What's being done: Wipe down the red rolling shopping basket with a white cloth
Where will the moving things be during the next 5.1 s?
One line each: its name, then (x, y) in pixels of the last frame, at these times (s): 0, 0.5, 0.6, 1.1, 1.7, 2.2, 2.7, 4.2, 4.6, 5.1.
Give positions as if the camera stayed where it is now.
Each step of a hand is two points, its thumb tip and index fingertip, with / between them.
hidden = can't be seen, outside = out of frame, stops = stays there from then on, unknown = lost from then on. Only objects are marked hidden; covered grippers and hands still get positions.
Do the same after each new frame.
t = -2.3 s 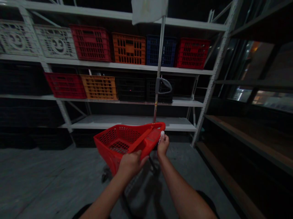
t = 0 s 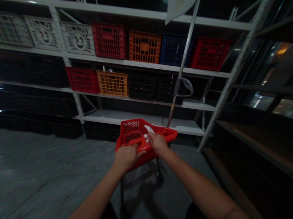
red rolling shopping basket: (139, 145) (141, 145) (141, 145) (144, 142) (144, 142) (143, 142) (144, 143) (141, 144) (146, 146) (154, 147)
white cloth: (148, 133) (153, 134) (146, 139) (161, 133) (172, 131) (174, 136) (174, 138) (166, 149) (166, 151) (167, 141)
left hand: (144, 150)/(135, 150) (144, 149)/(135, 149) (143, 149)/(134, 149) (148, 146)/(137, 145) (145, 144)/(134, 142) (140, 144)/(130, 141) (134, 143)/(128, 139) (159, 144)/(156, 146) (158, 149)/(155, 151) (151, 149)/(152, 147)
right hand: (149, 138)/(147, 137) (155, 140)/(152, 136) (150, 145)/(147, 139) (163, 132)/(163, 134) (170, 138)/(165, 132) (175, 141)/(172, 133) (175, 138)/(172, 135) (166, 145)/(165, 145) (167, 147)/(166, 146) (170, 143)/(166, 139)

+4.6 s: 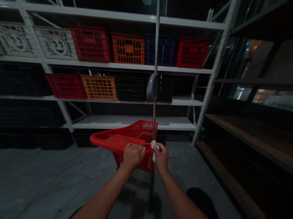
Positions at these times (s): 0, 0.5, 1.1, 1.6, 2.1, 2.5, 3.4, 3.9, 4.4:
red rolling shopping basket: (134, 147) (141, 147) (146, 150) (152, 152) (157, 151) (156, 151) (157, 155) stops
white cloth: (154, 148) (155, 139) (149, 146) (140, 150) (136, 149) (138, 140) (136, 130) (135, 127) (133, 139)
left hand: (145, 148)/(143, 150) (137, 148)/(139, 147) (137, 150)/(133, 155) (132, 149)/(128, 154) (130, 146)/(127, 151) (127, 146)/(124, 150) (122, 150)/(119, 156) (122, 152)/(120, 158) (123, 149)/(120, 155)
right hand: (155, 145)/(154, 144) (157, 141)/(154, 138) (149, 149)/(146, 147) (141, 151)/(140, 152) (139, 146)/(140, 148) (142, 142)/(138, 140) unknown

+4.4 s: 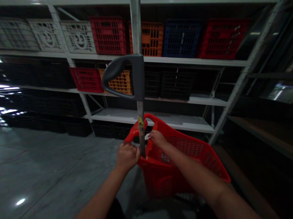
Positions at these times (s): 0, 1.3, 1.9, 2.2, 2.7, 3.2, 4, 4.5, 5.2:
red rolling shopping basket: (176, 161) (177, 158) (172, 154) (172, 154) (175, 157) (171, 154) (176, 154) stops
white cloth: (147, 137) (156, 154) (178, 160) (217, 168) (161, 156) (190, 164) (175, 184) (183, 206) (177, 204)
left hand: (139, 148)/(136, 154) (141, 139)/(138, 144) (139, 138)/(136, 142) (139, 137)/(136, 142) (141, 139)/(138, 143) (139, 137)/(137, 141) (176, 189)/(173, 167) (185, 213)/(186, 205) (170, 172)/(177, 185)
right hand: (150, 136)/(147, 138) (154, 156)/(149, 149) (182, 160)/(178, 156) (218, 168)/(213, 164) (163, 154)/(160, 151) (192, 163)/(188, 159) (175, 182)/(174, 180) (180, 140)/(182, 143) (178, 143)/(179, 145)

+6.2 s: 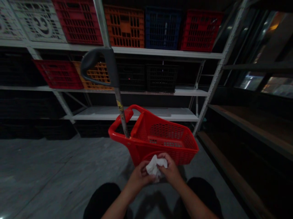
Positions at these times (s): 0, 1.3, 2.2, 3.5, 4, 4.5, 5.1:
red rolling shopping basket: (159, 141) (158, 142) (159, 143) (158, 142) (154, 141) (152, 140) (150, 137)
white cloth: (156, 167) (140, 143) (136, 139) (145, 140) (186, 150) (187, 151) (173, 155)
left hand: (155, 176)/(154, 164) (127, 132)/(123, 134) (127, 132)/(122, 135) (126, 131)/(121, 133) (121, 128)/(119, 130) unknown
right hand: (158, 165)/(157, 158) (143, 140)/(138, 139) (140, 143)/(136, 140) (151, 145)/(145, 141) (189, 157)/(184, 150) (192, 157)/(186, 151) (179, 161)/(174, 157)

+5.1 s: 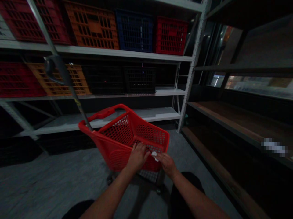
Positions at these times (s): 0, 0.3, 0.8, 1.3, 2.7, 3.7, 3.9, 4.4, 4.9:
red rolling shopping basket: (130, 142) (131, 140) (130, 140) (129, 141) (126, 143) (119, 147) (119, 147) (118, 149) (118, 150)
white cloth: (155, 156) (160, 155) (163, 148) (165, 153) (158, 145) (154, 154) (147, 145) (146, 160) (141, 157)
left hand: (149, 152)/(148, 148) (149, 154)/(145, 153) (152, 153)/(149, 152) (155, 154)/(150, 152) (134, 163)/(132, 160) (148, 162)/(143, 167) (144, 165)/(141, 170) (137, 171)/(133, 176) (132, 175)/(127, 181)
right hand: (161, 160)/(156, 157) (163, 155)/(160, 154) (165, 148)/(162, 149) (166, 154)/(167, 155) (161, 147)/(159, 147) (154, 154)/(154, 156) (150, 146)/(148, 147) (148, 160)/(145, 160) (144, 157)/(141, 158)

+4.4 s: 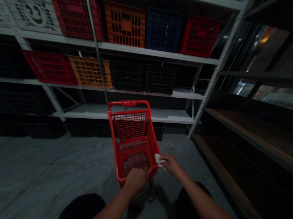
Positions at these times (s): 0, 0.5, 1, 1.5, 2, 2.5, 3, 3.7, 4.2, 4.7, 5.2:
white cloth: (159, 160) (155, 156) (153, 145) (152, 147) (148, 148) (141, 154) (137, 154) (139, 144) (165, 132) (189, 125) (160, 143)
left hand: (150, 169)/(146, 173) (146, 172)/(140, 176) (140, 177)/(133, 181) (135, 170)/(129, 173) (147, 168)/(143, 172) (139, 175)/(134, 175) (129, 176)/(123, 177) (136, 152)/(132, 152) (128, 153)/(125, 154) (122, 154)/(119, 154) (154, 141)/(148, 143)
right hand: (161, 160)/(158, 160) (157, 157)/(154, 156) (154, 148)/(151, 147) (155, 150)/(152, 149) (152, 149)/(149, 149) (147, 156)/(143, 155) (144, 154)/(139, 153) (146, 146)/(141, 145) (170, 136)/(166, 132) (191, 129)/(187, 126) (164, 145)/(160, 142)

